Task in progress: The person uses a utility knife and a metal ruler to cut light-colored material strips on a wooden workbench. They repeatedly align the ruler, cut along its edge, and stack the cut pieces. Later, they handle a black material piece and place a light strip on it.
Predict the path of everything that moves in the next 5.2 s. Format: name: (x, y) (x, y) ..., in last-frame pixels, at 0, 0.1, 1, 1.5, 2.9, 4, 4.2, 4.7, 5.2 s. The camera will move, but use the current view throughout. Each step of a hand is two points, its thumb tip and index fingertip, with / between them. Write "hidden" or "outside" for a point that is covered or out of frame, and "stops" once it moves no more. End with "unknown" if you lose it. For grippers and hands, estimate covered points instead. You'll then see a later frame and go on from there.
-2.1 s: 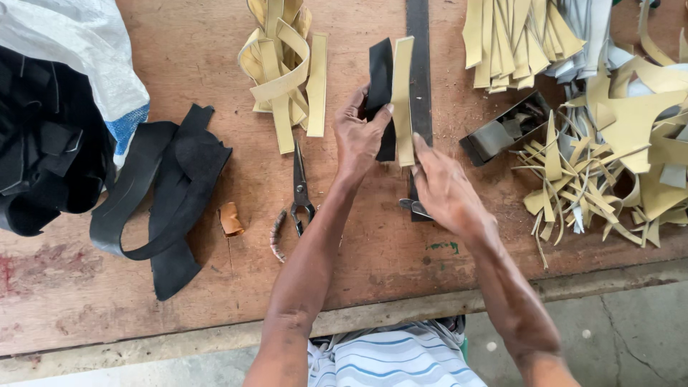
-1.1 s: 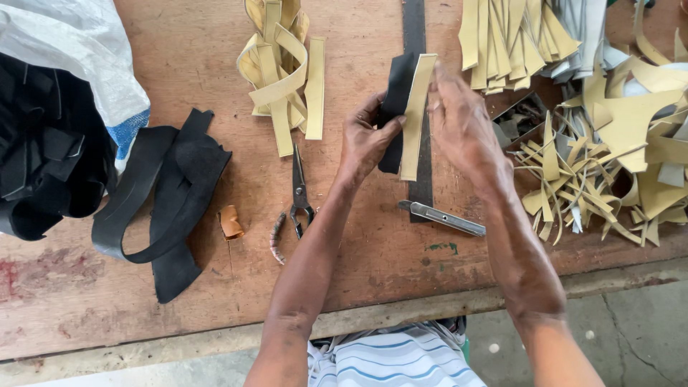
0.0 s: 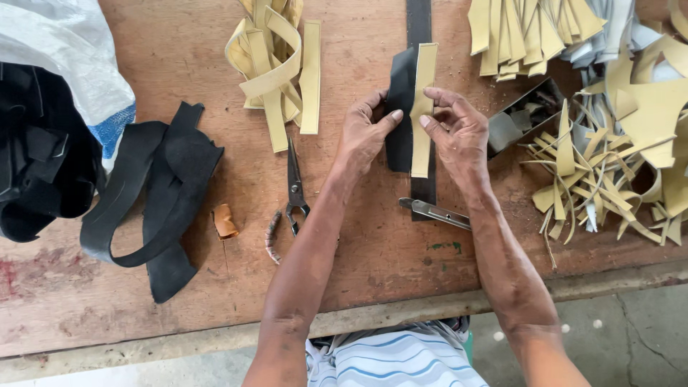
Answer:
black leather piece: (401, 103) (400, 104) (390, 109) (389, 107) (384, 116) (391, 124) (395, 117) (405, 122) (405, 124)
tan material strip: (423, 110) (422, 110) (413, 117) (411, 115) (408, 121) (415, 119) (417, 119) (427, 125) (427, 130)
left hand: (402, 113)/(401, 89) (402, 113)/(401, 91) (403, 120)/(396, 92) (398, 118)/(381, 68) (395, 129)/(372, 79) (390, 117)/(389, 98) (397, 121)/(396, 98) (406, 131)/(402, 97) (412, 133)/(399, 93)
right hand: (419, 120)/(427, 89) (418, 121)/(427, 91) (409, 127)/(423, 95) (411, 128)/(418, 101) (409, 136)/(418, 105) (411, 132)/(421, 101) (414, 133)/(424, 104) (423, 125)/(441, 96) (421, 129)/(431, 109)

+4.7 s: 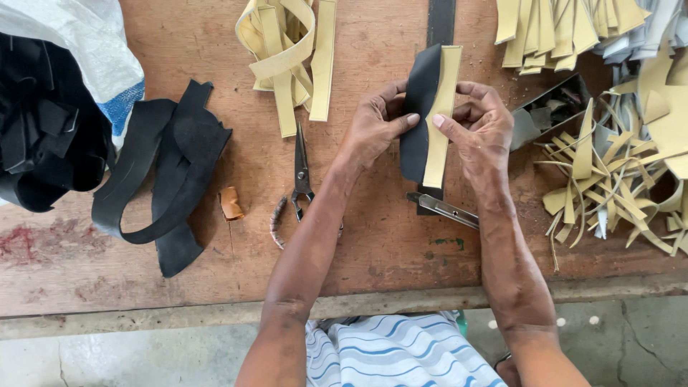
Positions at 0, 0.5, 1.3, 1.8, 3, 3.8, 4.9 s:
left hand: (419, 120)/(418, 83) (425, 122)/(415, 78) (427, 120)/(423, 98) (432, 122)/(435, 103) (427, 123)/(427, 69) (423, 128)/(429, 72) (429, 124)/(390, 57)
right hand: (437, 115)/(458, 85) (434, 119)/(446, 98) (439, 117)/(446, 109) (442, 114)/(446, 108) (450, 108)/(453, 101) (445, 111)/(454, 97) (440, 114)/(454, 106)

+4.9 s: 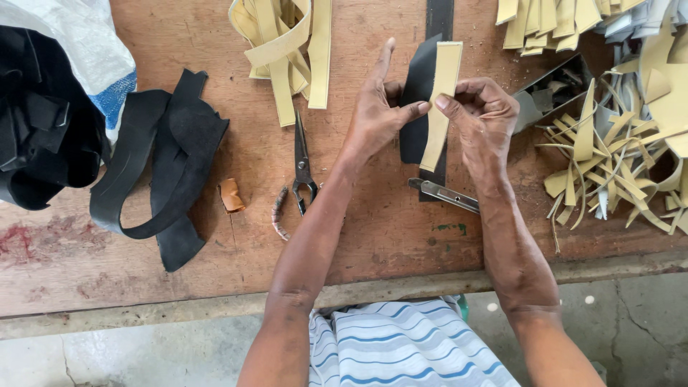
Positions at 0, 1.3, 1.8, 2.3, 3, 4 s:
black leather piece: (417, 97) (420, 84) (423, 82) (413, 96) (411, 92) (400, 86)
tan material strip: (441, 105) (442, 105) (444, 106) (438, 97) (437, 93) outside
left hand: (428, 109)/(388, 41) (427, 110)/(436, 96) (428, 112)/(437, 99) (426, 103)/(430, 87) (424, 97)/(428, 82) (408, 89)/(408, 58)
right hand: (440, 99)/(454, 90) (448, 92)/(453, 82) (458, 85)/(459, 81) (449, 94)/(446, 82) (428, 124)/(432, 98) outside

